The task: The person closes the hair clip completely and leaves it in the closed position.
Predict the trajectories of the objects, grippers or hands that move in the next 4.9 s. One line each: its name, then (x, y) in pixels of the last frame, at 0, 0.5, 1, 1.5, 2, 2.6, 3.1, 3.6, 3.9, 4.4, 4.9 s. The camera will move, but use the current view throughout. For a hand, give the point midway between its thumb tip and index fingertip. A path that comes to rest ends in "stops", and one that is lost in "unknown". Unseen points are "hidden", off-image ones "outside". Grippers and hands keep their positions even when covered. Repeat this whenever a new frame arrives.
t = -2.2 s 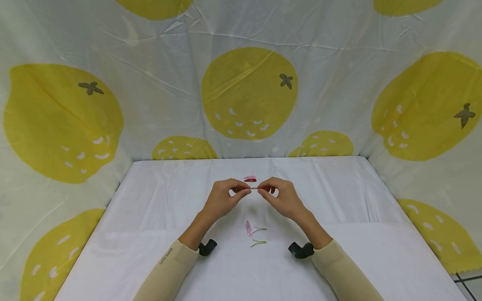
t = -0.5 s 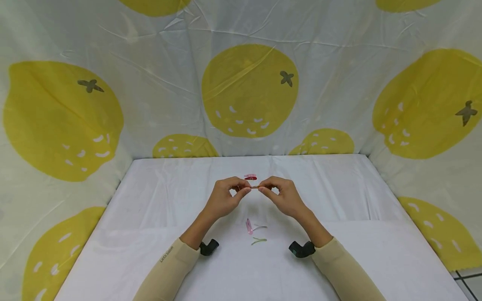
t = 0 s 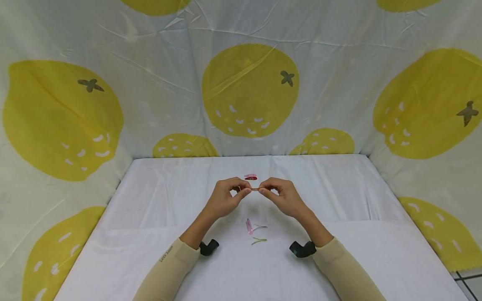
left hand: (246, 191) (245, 190) (244, 188) (242, 184) (242, 183) (241, 182) (241, 182) (240, 182) (240, 183) (237, 186) (233, 190)
right hand: (254, 191) (254, 190) (253, 189) (252, 184) (252, 182) (251, 182) (252, 182) (252, 182) (253, 184) (255, 185) (258, 187)

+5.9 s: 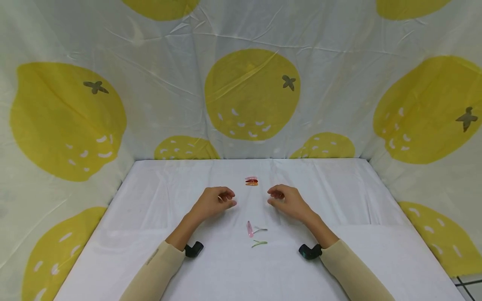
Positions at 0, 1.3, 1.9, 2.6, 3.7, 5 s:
pale gray-green snap hair clip: (260, 230) (260, 230) (260, 230) (260, 230) (257, 219) (253, 203)
left hand: (229, 201) (236, 217) (238, 219) (242, 223) (244, 222) (245, 206)
right hand: (263, 198) (261, 220) (262, 228) (259, 231) (257, 221) (252, 207)

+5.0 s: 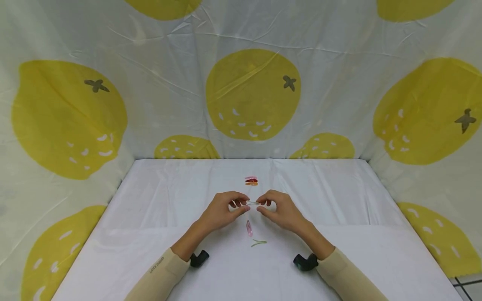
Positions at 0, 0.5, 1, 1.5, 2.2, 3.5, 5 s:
pale gray-green snap hair clip: (253, 203) (254, 194) (254, 187) stops
left hand: (244, 206) (247, 196) (247, 190) stops
right hand: (252, 207) (252, 196) (253, 190) stops

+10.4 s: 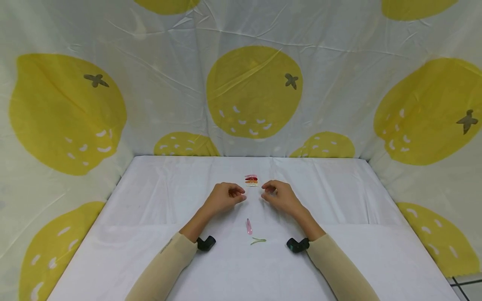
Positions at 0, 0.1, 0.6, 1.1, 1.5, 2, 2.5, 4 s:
pink snap hair clip: (249, 227) (249, 227) (249, 227) (249, 227) (249, 227) (249, 227) (249, 227) (253, 218)
left hand: (240, 197) (239, 198) (238, 203) (238, 211) (239, 216) (242, 221) (243, 223) (247, 216)
right hand: (257, 192) (257, 193) (261, 196) (262, 202) (260, 209) (254, 217) (250, 224) (248, 222)

